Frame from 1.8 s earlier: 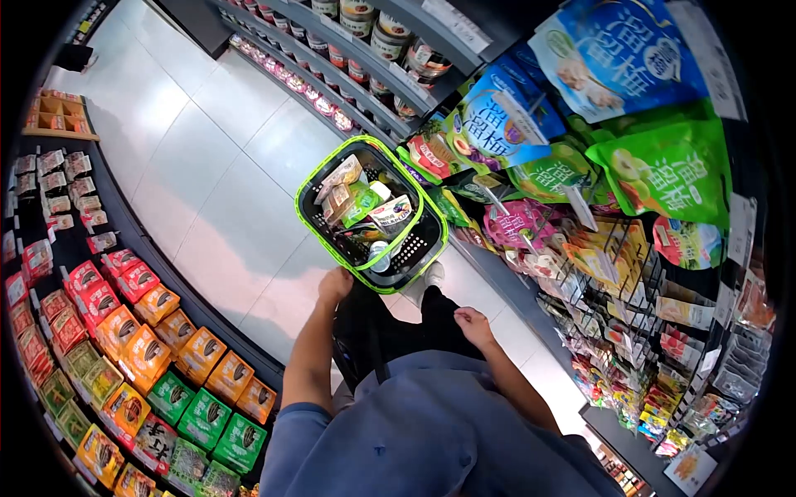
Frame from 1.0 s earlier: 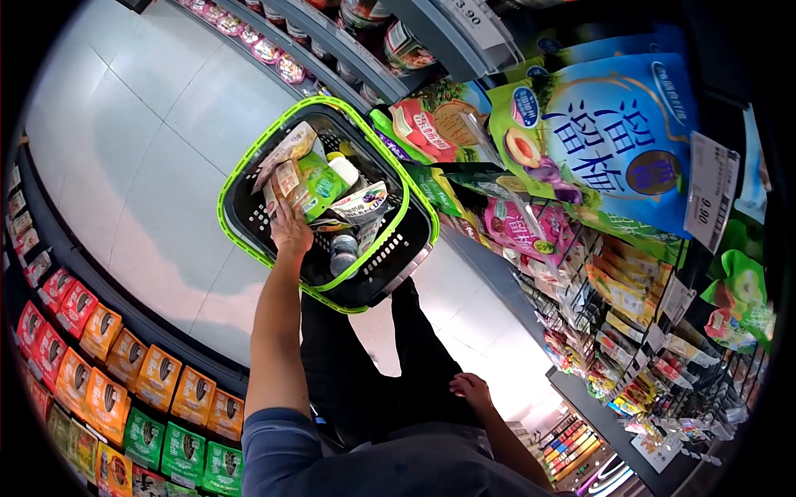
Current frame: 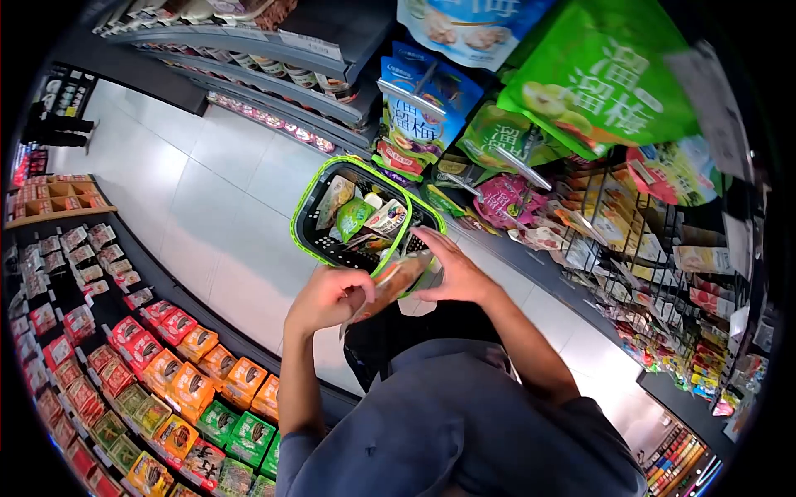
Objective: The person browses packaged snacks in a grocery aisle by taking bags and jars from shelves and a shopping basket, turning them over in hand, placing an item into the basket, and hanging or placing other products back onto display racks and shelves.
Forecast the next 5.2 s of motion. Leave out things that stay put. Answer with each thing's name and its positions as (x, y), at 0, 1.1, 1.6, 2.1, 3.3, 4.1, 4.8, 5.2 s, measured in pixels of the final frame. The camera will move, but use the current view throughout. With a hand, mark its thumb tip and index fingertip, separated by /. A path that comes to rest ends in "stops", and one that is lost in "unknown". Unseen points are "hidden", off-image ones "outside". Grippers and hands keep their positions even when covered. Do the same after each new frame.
clear bag of dried sweet potato strips: (388, 285) (555, 320) (586, 313) (574, 323) (681, 297) (691, 292) (694, 295) (702, 261)
left hand: (357, 290)/(368, 290) (562, 353)/(550, 322) (586, 343)/(577, 314) (575, 353)/(567, 321) (717, 287)/(723, 269) (725, 286)/(730, 276) (736, 287)/(732, 275) (737, 274)/(731, 262)
right hand: (423, 293)/(418, 231) (572, 366)/(559, 321) (585, 367)/(587, 328) (564, 380)/(573, 339) (669, 320)/(665, 302) (678, 314)/(676, 299) (682, 316)/(678, 299) (682, 291)/(682, 273)

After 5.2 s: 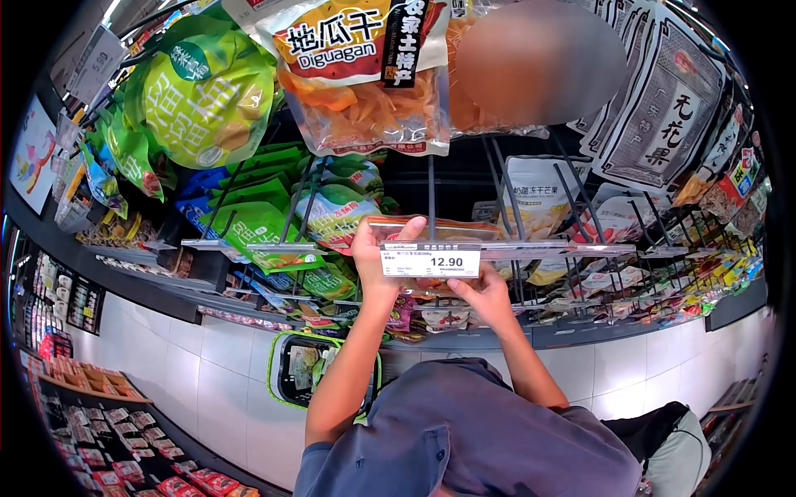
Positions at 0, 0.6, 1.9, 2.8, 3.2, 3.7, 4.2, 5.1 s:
clear bag of dried sweet potato strips: (432, 246) (440, 231) (432, 250) stops
green dried mango pouch: hidden hidden hidden (323, 383) (332, 383) (302, 381) (283, 405) (293, 402)
left hand: (421, 221)/(400, 226) (418, 218)/(390, 216) (357, 435)/(357, 441) (327, 388)/(326, 385) (335, 387)/(334, 386) (300, 389)/(300, 388) (253, 403)/(251, 399) (281, 416)/(283, 405)
right hand: (453, 284)/(461, 266) (458, 274)/(463, 258) (466, 373)/(466, 374) (445, 429)/(452, 428) (446, 427)/(450, 428) (422, 417)/(425, 415) (310, 412)/(304, 387) (316, 430)/(317, 419)

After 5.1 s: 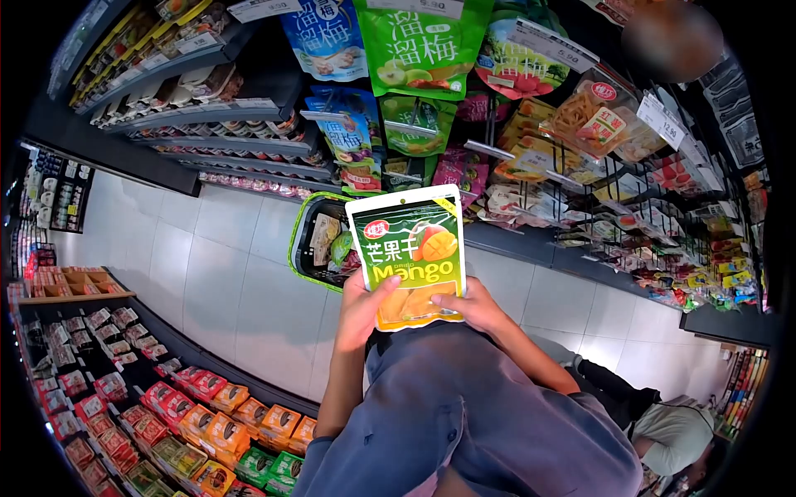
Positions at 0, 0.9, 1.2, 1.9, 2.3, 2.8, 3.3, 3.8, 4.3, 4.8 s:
green dried mango pouch: (409, 258) (476, 240) (517, 256) (592, 259) (612, 268) (661, 254) (677, 250) (696, 251) (715, 253) (723, 256)
left hand: (397, 279)/(396, 263) (469, 258)/(453, 240) (521, 256)/(520, 240) (596, 255)/(617, 253) (620, 257)/(612, 249) (666, 247)/(658, 237) (697, 230)/(693, 229) (713, 242)/(709, 235) (732, 245)/(729, 230) (740, 252)/(737, 236)
right hand: (436, 299)/(429, 286) (499, 284)/(494, 270) (555, 305)/(553, 271) (632, 299)/(632, 290) (639, 303)/(641, 281) (668, 273)/(668, 259) (689, 263)/(682, 253) (715, 254)/(712, 247) (731, 257)/(729, 250) (734, 262)/(735, 255)

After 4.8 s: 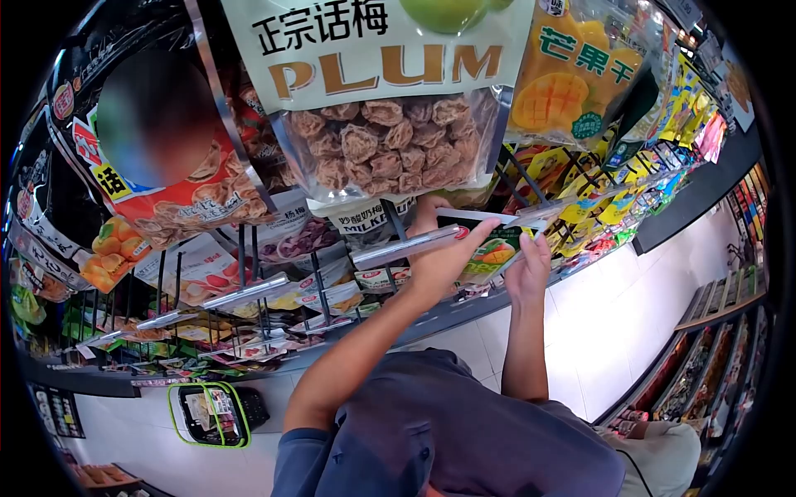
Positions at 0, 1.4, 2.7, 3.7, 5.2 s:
green dried mango pouch: (488, 248) (504, 225) (440, 216) hidden hidden
left hand: (492, 222)/(445, 208) (507, 194)/(475, 196) (307, 459)/(312, 460) (283, 488)/(290, 492) (234, 427)/(234, 425)
right hand: (524, 235)/(519, 218) (542, 219)/(541, 209) (329, 379)/(329, 372) (273, 409)/(276, 410) (236, 453)/(239, 451)

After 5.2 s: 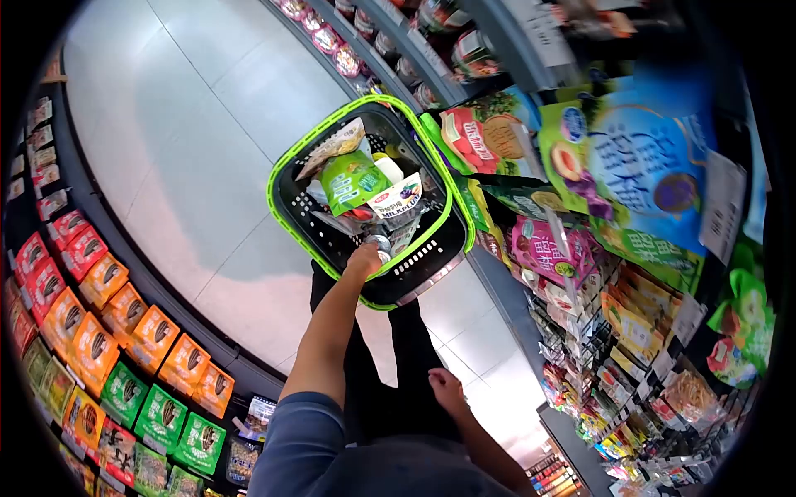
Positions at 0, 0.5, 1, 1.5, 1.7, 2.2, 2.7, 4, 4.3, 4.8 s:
small jar with blue label and silver lid: (378, 247) (379, 255) (376, 242) (368, 308) (356, 384) outside outside hidden hidden hidden
left hand: (376, 255)/(375, 248) (377, 270)/(378, 249) (385, 249)/(370, 224) (358, 315)/(361, 276) (326, 398)/(351, 382) outside outside unknown
right hand: (431, 377)/(431, 372) (413, 369)/(411, 366) (410, 358)/(407, 356) (386, 347)/(415, 289) (356, 444)/(377, 364) outside outside unknown

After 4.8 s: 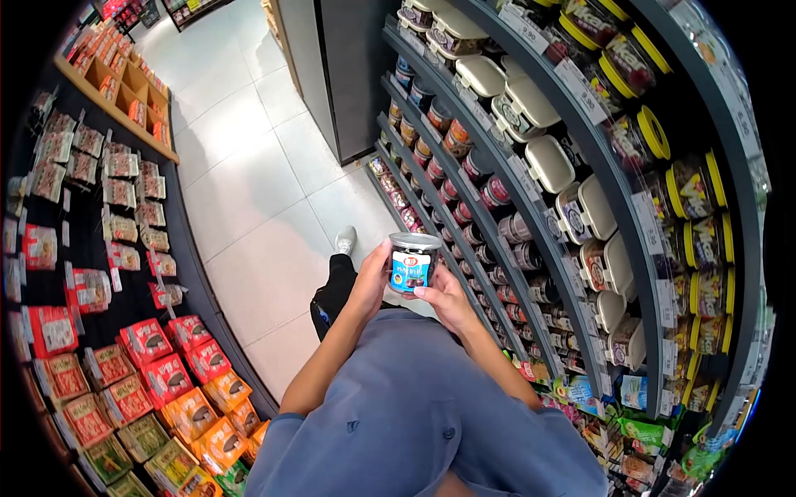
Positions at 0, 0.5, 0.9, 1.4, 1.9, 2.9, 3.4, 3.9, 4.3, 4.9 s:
small jar with blue label and silver lid: (412, 263) (381, 123) (382, 98) (404, 77) (412, 78) (414, 89) hidden hidden hidden hidden
left hand: (383, 239)/(406, 242) (364, 93)/(378, 119) (378, 84)/(382, 99) (397, 64)/(400, 69) (408, 72)/(413, 75) (416, 87)/(417, 77) (412, 93)/(415, 76) (308, 202)/(305, 203) (330, 252)/(323, 252) (338, 318)/(339, 315)
right hand: (416, 290)/(413, 265) (368, 144)/(386, 127) (398, 91)/(389, 103) (412, 79)/(412, 86) (414, 71)/(422, 82) (421, 91)/(422, 99) (411, 108)/(419, 105) (419, 333)/(412, 335) (410, 364)/(405, 366) (408, 383)/(405, 381)

